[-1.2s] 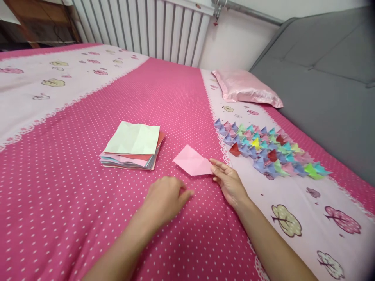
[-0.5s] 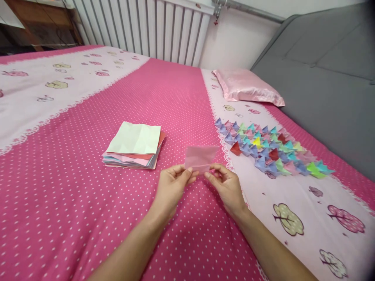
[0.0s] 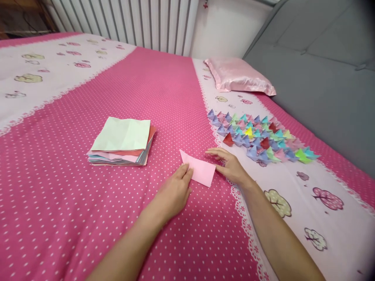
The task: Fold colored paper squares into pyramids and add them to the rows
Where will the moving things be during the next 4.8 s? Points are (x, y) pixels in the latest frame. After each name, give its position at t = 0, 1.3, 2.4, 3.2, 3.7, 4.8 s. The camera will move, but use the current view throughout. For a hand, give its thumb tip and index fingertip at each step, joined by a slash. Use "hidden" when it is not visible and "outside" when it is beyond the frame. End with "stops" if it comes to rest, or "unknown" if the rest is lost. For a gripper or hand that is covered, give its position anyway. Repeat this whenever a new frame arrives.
pink origami paper: (199, 169) (192, 165) (191, 165) (193, 166) (193, 163) (201, 179)
left hand: (188, 186)/(193, 168) (186, 179)/(188, 180) (188, 186)/(193, 177) (188, 187)/(192, 179) (188, 179)/(192, 176) (197, 175)/(197, 179)
right hand: (211, 164)/(205, 155) (201, 167)/(200, 161) (194, 175)/(197, 169) (214, 168)/(212, 164) (200, 168)/(199, 156) (207, 167)/(205, 161)

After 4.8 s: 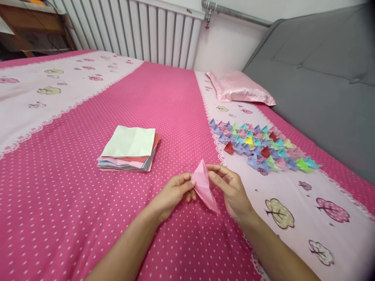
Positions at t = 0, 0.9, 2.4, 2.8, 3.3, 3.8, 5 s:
pink origami paper: (203, 185) (202, 186) (195, 187) (194, 185) (192, 188) (191, 189) (194, 202)
left hand: (199, 181)/(200, 186) (195, 176)/(195, 182) (189, 185)/(197, 169) (193, 182)/(198, 171) (185, 187)/(188, 173) (187, 191)/(186, 174) (165, 261)/(162, 229)
right hand: (209, 173)/(207, 168) (204, 181)/(205, 170) (201, 180)/(192, 172) (200, 181)/(197, 178) (196, 187)/(190, 172) (197, 190)/(192, 176) (213, 211)/(202, 197)

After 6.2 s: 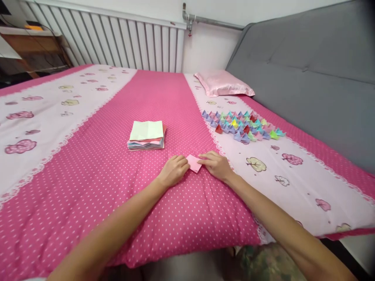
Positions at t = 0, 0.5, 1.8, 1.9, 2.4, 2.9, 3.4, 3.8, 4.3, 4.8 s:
pink origami paper: (194, 163) (194, 163) (194, 166) (194, 166) (193, 165) (193, 152) stops
left hand: (190, 167)/(188, 170) (187, 172)/(191, 161) (188, 165)/(187, 164) (188, 165)/(187, 164) (181, 169)/(188, 165) (192, 159)/(190, 159) (193, 154)/(193, 157) (192, 154)/(194, 156) (195, 155)/(195, 157) (194, 152)/(193, 158)
right hand: (206, 163)/(197, 163) (203, 169)/(194, 160) (195, 164)/(194, 161) (196, 164)/(194, 161) (207, 165)/(193, 160) (196, 152)/(192, 152) (196, 152)/(195, 140) (199, 148)/(195, 151) (194, 155)/(195, 148) (198, 149)/(195, 143)

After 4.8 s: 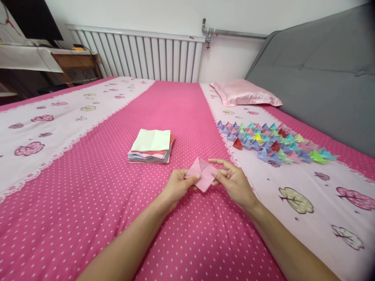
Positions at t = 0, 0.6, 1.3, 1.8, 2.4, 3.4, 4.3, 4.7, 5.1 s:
pink origami paper: (202, 173) (200, 172) (200, 174) (198, 174) (210, 177) (214, 175) (207, 176) (201, 171) (200, 173)
left hand: (205, 175)/(204, 182) (205, 179)/(204, 179) (209, 178)/(205, 178) (205, 175)/(200, 181) (207, 178)/(207, 173) (209, 177)/(209, 173) (211, 180)/(209, 175) (198, 167)/(197, 169) (197, 166)/(198, 166)
right hand: (211, 171)/(208, 161) (210, 177)/(206, 167) (210, 176)/(204, 174) (212, 174)/(204, 175) (213, 174)/(210, 167) (212, 176)/(215, 162) (211, 175)/(211, 174) (208, 178)/(205, 167) (207, 182)/(202, 175)

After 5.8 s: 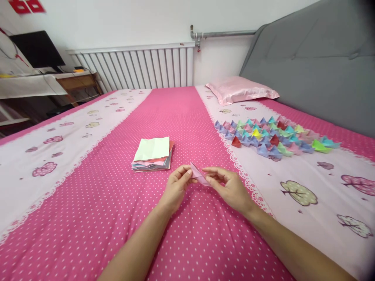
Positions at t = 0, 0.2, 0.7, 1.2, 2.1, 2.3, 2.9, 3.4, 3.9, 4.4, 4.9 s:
pink origami paper: (199, 176) (204, 179) (213, 172) (205, 181) (204, 182) stops
left hand: (194, 171)/(195, 170) (200, 175)/(202, 171) (207, 185)/(201, 170) (200, 187)/(202, 170) (201, 182)/(201, 168) (198, 185)/(200, 176) (198, 185)/(201, 184) (201, 189)/(201, 177) (202, 194)/(199, 175) (199, 189)/(202, 185) (198, 182)/(198, 187)
right hand: (207, 178)/(202, 171) (207, 180)/(203, 167) (215, 173)/(216, 179) (210, 180)/(202, 169) (203, 184)/(202, 172) (202, 186)/(201, 179) (207, 187)/(205, 183) (206, 189)/(203, 180) (208, 195)/(204, 176) (208, 192)/(210, 183) (209, 181)/(209, 183)

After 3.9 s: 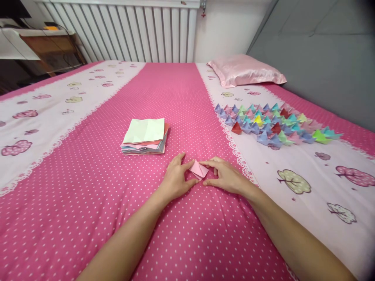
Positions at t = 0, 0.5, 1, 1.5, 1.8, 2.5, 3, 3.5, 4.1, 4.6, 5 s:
pink origami paper: (199, 170) (199, 169) (198, 170) (198, 171) (199, 169) (198, 171) (198, 164) (199, 167) (201, 169) (200, 161) (198, 160)
left hand: (196, 180)/(194, 161) (193, 175)/(197, 171) (193, 168)/(193, 173) (191, 167)/(193, 165) (194, 169)/(194, 167) (184, 173)/(194, 166) (193, 173)/(199, 165) (200, 168)/(197, 165) (201, 169)/(202, 166) (202, 165)/(198, 161) (199, 163)/(198, 159)
right hand: (202, 182)/(199, 163) (203, 178)/(205, 169) (204, 167)/(204, 170) (202, 167)/(199, 166) (199, 168)/(199, 166) (211, 171)/(199, 166) (201, 165)/(197, 165) (202, 167)/(199, 163) (207, 164)/(204, 166) (203, 167)/(205, 155) (204, 165)/(204, 154)

